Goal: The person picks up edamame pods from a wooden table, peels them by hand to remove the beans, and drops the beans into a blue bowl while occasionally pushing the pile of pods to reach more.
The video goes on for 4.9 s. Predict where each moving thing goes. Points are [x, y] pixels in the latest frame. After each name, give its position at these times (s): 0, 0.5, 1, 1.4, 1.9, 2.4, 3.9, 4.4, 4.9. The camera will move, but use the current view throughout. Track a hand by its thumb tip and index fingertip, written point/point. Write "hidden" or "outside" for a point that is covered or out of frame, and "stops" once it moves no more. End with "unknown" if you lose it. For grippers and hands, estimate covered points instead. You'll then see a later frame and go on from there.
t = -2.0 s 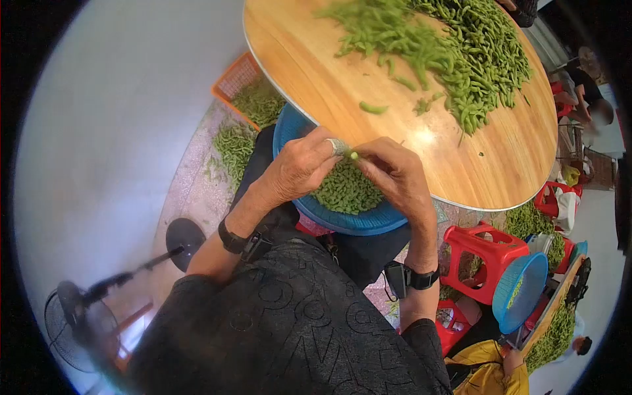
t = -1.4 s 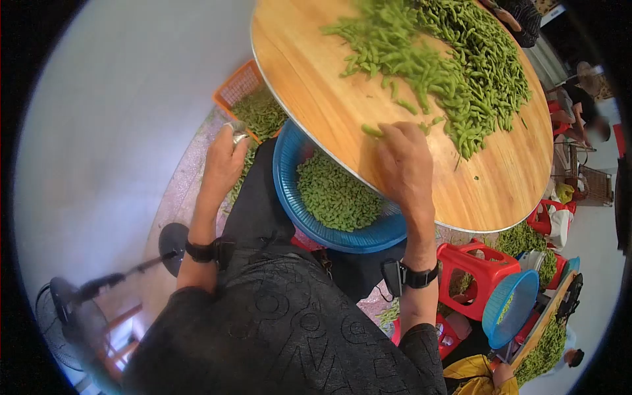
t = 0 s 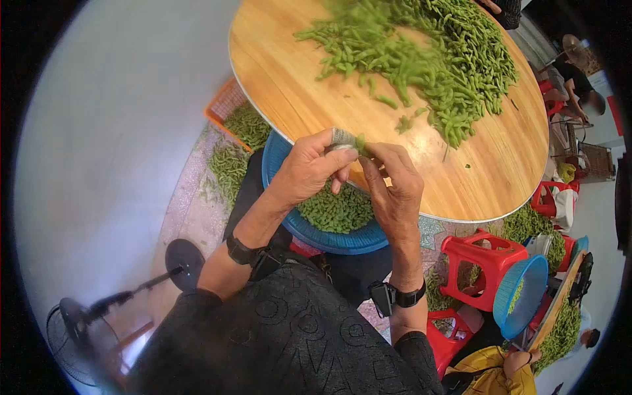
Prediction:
curved green edamame pod: [360, 144] [365, 148] [367, 154] [368, 159] [370, 164] [365, 162] [351, 149] [360, 151] [363, 151]
left hand: [353, 152]/[356, 155] [359, 156]/[360, 158] [361, 162]/[353, 158] [364, 165]/[362, 169] [359, 158]/[360, 163] [356, 156]/[355, 161] [346, 156]/[344, 160] [355, 157]/[355, 159] [356, 159]/[357, 162]
right hand: [366, 161]/[368, 146] [369, 165]/[370, 151] [377, 151]/[363, 151] [376, 158]/[362, 159] [380, 161]/[366, 153] [374, 166]/[368, 152] [359, 167]/[360, 153] [362, 170]/[356, 165] [372, 162]/[361, 160]

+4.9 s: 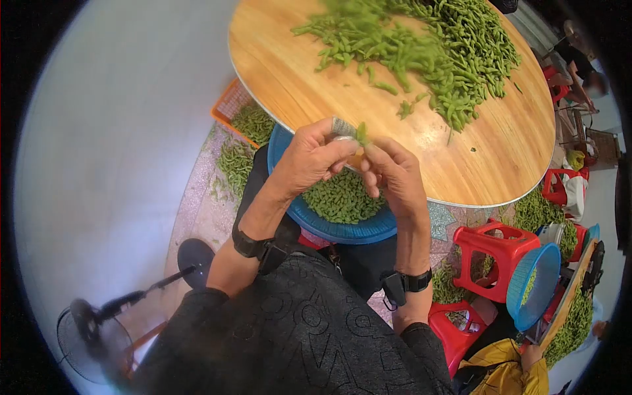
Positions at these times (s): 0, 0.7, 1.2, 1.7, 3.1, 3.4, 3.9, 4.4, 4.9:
curved green edamame pod: [361, 134] [336, 150] hidden hidden hidden hidden hidden hidden hidden
long green edamame pod: [385, 87] [385, 87] [385, 87] hidden [365, 128] [369, 130] [370, 129] [372, 134] [366, 134]
left hand: [355, 143]/[357, 146] [331, 165]/[330, 161] [224, 157]/[225, 161] [246, 134]/[250, 132] [355, 139]/[359, 143] [356, 139]/[362, 141] [363, 143]/[367, 145] [365, 147]/[364, 146] [360, 144]/[360, 145]
right hand: [372, 146]/[361, 145] [352, 165]/[342, 159] [363, 173]/[357, 163] [393, 90]/[396, 84] [374, 141]/[369, 128] [379, 139]/[372, 126] [380, 144]/[376, 131] [385, 143]/[376, 130] [368, 155]/[374, 132]

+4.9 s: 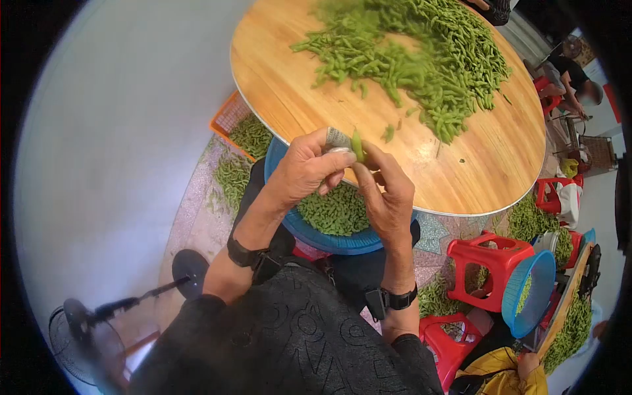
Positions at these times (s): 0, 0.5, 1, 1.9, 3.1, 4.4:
small green edamame pod: [389, 132] [389, 132] [389, 132] [389, 132] [389, 132] [385, 148]
left hand: [351, 155]/[351, 156] [357, 156]/[356, 159] [353, 161]/[353, 161] [346, 169]/[339, 165] [224, 160]/[222, 164] [339, 144]/[339, 149]
right hand: [359, 165]/[365, 144] [367, 162]/[359, 147] [375, 155]/[358, 149] [360, 155]/[352, 154] [351, 190]/[341, 172] [394, 158]/[395, 152]

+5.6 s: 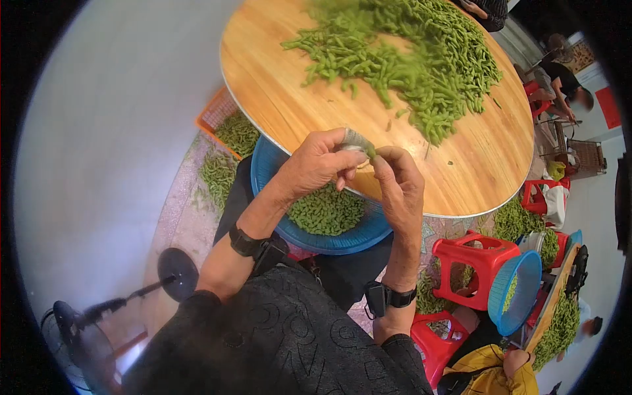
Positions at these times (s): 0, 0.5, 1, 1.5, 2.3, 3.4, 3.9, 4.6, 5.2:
small green edamame pod: [371, 153] [373, 163] [381, 158] [382, 153] [378, 153] [381, 164] [374, 161] [363, 159] [356, 160]
left hand: [362, 155]/[364, 159] [362, 162]/[364, 166] [367, 163]/[371, 163] [373, 162]/[376, 162] [364, 161]/[360, 163] [370, 165]/[368, 168] [364, 164]/[362, 166] [353, 163]/[353, 166] [346, 167]/[348, 170]
right hand: [379, 161]/[377, 154] [383, 171]/[378, 164] [389, 162]/[384, 154] [387, 161]/[383, 156] [373, 159]/[378, 151] [388, 165]/[380, 152] [376, 169]/[377, 152] [365, 166]/[368, 153] [361, 166]/[362, 151]

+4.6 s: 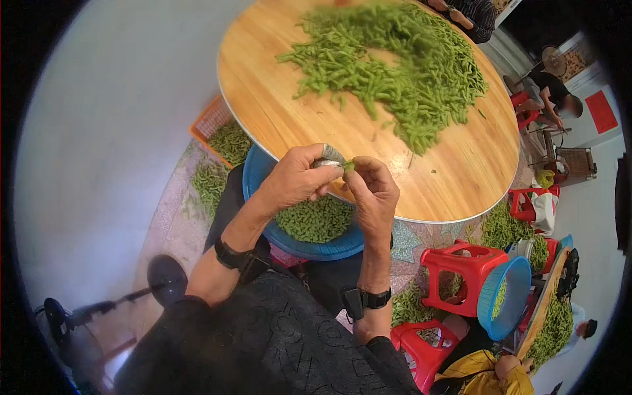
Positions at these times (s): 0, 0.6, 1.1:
small green edamame pod: [348, 166] [341, 166] [335, 169]
right hand: [350, 173]/[353, 161] [346, 173]/[348, 158] [368, 171]/[360, 162]

